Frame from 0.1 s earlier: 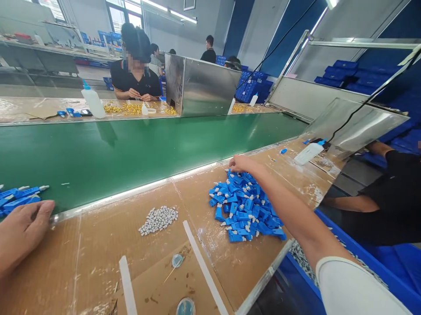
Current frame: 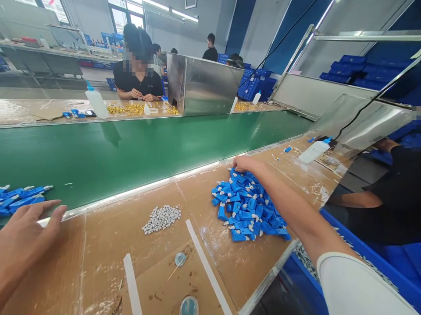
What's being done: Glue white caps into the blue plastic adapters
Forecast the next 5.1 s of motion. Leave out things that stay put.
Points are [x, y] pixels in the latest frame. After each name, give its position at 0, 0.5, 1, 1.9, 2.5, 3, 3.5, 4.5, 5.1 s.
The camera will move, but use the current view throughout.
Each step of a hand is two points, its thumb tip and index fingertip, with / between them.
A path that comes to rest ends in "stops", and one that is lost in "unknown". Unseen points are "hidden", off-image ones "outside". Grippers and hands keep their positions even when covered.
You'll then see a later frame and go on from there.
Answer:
blue plastic adapter: hidden [221, 162] [175, 272] [162, 287] [164, 284] [174, 300] outside outside outside
wooden glue toothpick: [189, 307] [189, 307] [189, 307] [189, 307] outside [202, 314] [203, 283] outside outside
left hand: [64, 207]/[63, 208] [152, 241]/[153, 225] [177, 278]/[181, 260] [161, 276]/[171, 273] [161, 276]/[172, 269] [172, 298]/[182, 287] outside/[190, 302] outside outside
right hand: [230, 168]/[231, 165] [221, 164]/[218, 163] [188, 277]/[188, 257] outside/[189, 302] outside [206, 296]/[207, 299] [209, 275]/[210, 270] outside outside

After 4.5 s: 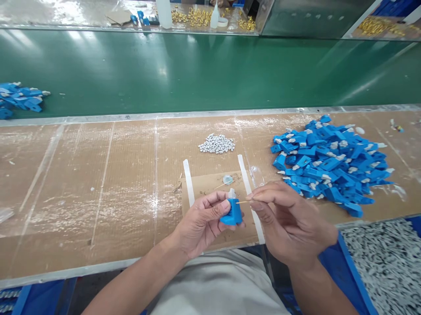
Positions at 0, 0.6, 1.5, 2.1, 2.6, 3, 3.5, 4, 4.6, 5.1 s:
blue plastic adapter: [232, 211] [219, 211] [198, 200] [217, 194] [228, 208] [230, 214] [230, 223] [244, 229] [173, 98] [175, 78]
wooden glue toothpick: [244, 202] [237, 212] [230, 210] stops
small white cap: hidden hidden [212, 152] [238, 183] [240, 197] [239, 206] [238, 213] hidden hidden hidden
left hand: [233, 203]/[235, 202] [218, 203]/[223, 202] [201, 197]/[206, 196] [218, 188]/[226, 187] [227, 195]/[231, 201] [229, 202]/[232, 207] [235, 205]/[232, 214] [249, 211]/[241, 222] [180, 95]/[175, 97] [261, 149]/[259, 147]
right hand: [252, 201]/[254, 201] [247, 211]/[243, 211] [216, 153]/[214, 158] [238, 182]/[236, 189] [246, 197]/[244, 201] [247, 205]/[242, 209] [251, 216]/[239, 221] [254, 217]/[237, 208] [264, 188]/[254, 182] [270, 158]/[279, 167]

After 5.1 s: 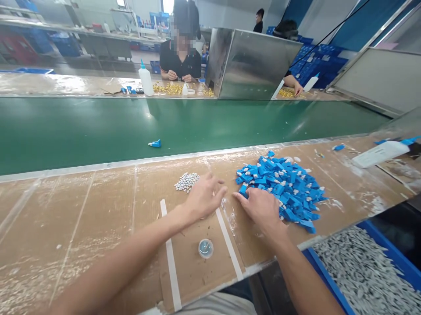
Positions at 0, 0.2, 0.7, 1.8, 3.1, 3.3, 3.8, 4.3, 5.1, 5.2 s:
blue plastic adapter: [155, 144] [155, 144] [148, 146] [141, 177] stops
blue plastic adapter: [243, 190] [242, 188] [246, 197] [194, 214] [201, 250] [202, 252] [203, 254] [185, 246] [177, 245] [178, 244]
wooden glue toothpick: [206, 249] [206, 249] [206, 249] [206, 249] [214, 240] [211, 239] [209, 242] [210, 246] [207, 250] [207, 250]
small white cap: hidden hidden hidden hidden hidden hidden hidden hidden [188, 192] [196, 201]
left hand: [225, 187]/[224, 184] [232, 194]/[230, 190] [150, 146]/[150, 144] [198, 205]/[203, 204] [202, 244]/[209, 238] [202, 245]/[210, 238] [202, 247]/[210, 237] [184, 242]/[190, 234] [177, 237]/[185, 233] [176, 237]/[185, 232]
right hand: [239, 191]/[248, 198] [241, 192]/[245, 197] [243, 201]/[251, 210] [217, 238]/[216, 230] [223, 236]/[222, 236] [218, 236]/[217, 239] [215, 242]/[212, 244] [216, 241]/[214, 239] [193, 196]/[194, 200] [196, 202]/[197, 204]

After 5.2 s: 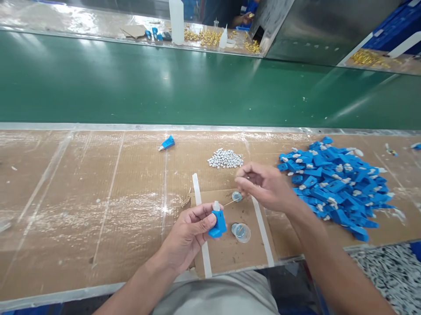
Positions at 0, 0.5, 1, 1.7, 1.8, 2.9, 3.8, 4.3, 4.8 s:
blue plastic adapter: [217, 222] [235, 226] [245, 233] [248, 237] [251, 238] [157, 142] stops
blue plastic adapter: hidden hidden hidden hidden hidden [286, 161] [266, 210] [216, 218] [220, 224]
small white cap: [236, 179] [269, 221] [264, 226] [266, 234] [268, 235] hidden hidden hidden hidden
left hand: [218, 215]/[225, 210] [245, 222]/[249, 216] [258, 230]/[257, 220] [264, 239]/[263, 221] [267, 241]/[266, 222] unknown
right hand: [237, 180]/[236, 183] [269, 222]/[265, 221] [266, 229]/[263, 232] [269, 235]/[265, 227] [272, 237]/[267, 228] [288, 167]/[277, 164] [282, 207]/[271, 208] [245, 227]/[243, 225] [252, 231]/[250, 236]

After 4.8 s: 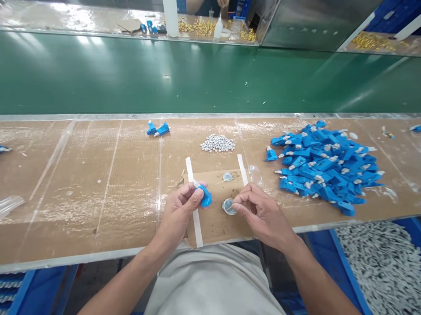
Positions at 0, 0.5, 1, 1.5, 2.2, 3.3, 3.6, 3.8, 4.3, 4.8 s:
blue plastic adapter: [205, 196] [227, 207] [229, 211] [227, 213] [217, 208] [195, 199] [193, 196] [197, 188] [214, 187] [211, 188]
wooden glue toothpick: [231, 207] [250, 197] [240, 200] [237, 204] [241, 204] [228, 205] stops
small white cap: hidden hidden hidden hidden hidden [205, 151] [211, 149] [217, 171] [226, 183] [223, 184]
left hand: [202, 190]/[208, 187] [226, 201]/[231, 203] [230, 203]/[233, 204] [228, 206]/[232, 204] [216, 202]/[223, 201] [195, 194]/[201, 195] [193, 191]/[200, 190] [196, 184]/[203, 183] [214, 183]/[217, 180] [211, 184]/[215, 183]
right hand: [236, 203]/[234, 209] [261, 191]/[260, 195] [250, 196]/[251, 199] [246, 202]/[245, 203] [251, 201]/[250, 206] [212, 151]/[208, 158] [213, 152]/[213, 155] [220, 170]/[218, 171] [228, 183]/[226, 188] [226, 181]/[223, 185]

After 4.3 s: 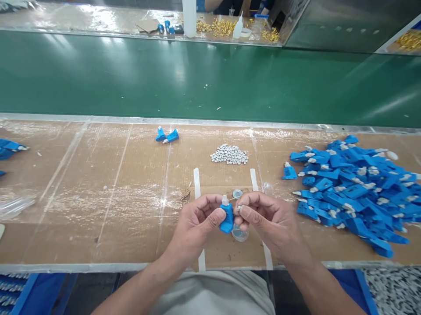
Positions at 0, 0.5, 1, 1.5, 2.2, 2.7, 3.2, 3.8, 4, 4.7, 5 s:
blue plastic adapter: [226, 216] [223, 216] [223, 217] [224, 216] [233, 224] [229, 220] [159, 119] [158, 139] stops
blue plastic adapter: [289, 172] [289, 172] [289, 172] [289, 172] [289, 172] [289, 172] [289, 172] [289, 166] [265, 185] [199, 204] [199, 207]
small white cap: [239, 208] [236, 209] [230, 208] [232, 210] [243, 215] hidden hidden hidden hidden hidden hidden
left hand: [226, 209]/[229, 204] [222, 209]/[226, 206] [225, 211]/[227, 208] [226, 210]/[229, 208] [239, 218]/[233, 215] [239, 219]/[237, 217] [176, 117]/[171, 122] [212, 164]/[212, 150] [279, 192]/[271, 173] [200, 194]/[206, 193] [201, 199]/[206, 193]
right hand: [241, 209]/[238, 213] [240, 207]/[236, 209] [233, 209]/[231, 214] [234, 212]/[234, 212] [242, 217]/[233, 200] [236, 215]/[225, 196] [268, 215]/[254, 211] [287, 172]/[282, 173] [270, 193]/[269, 190] [250, 227]/[248, 232] [249, 226]/[246, 228]

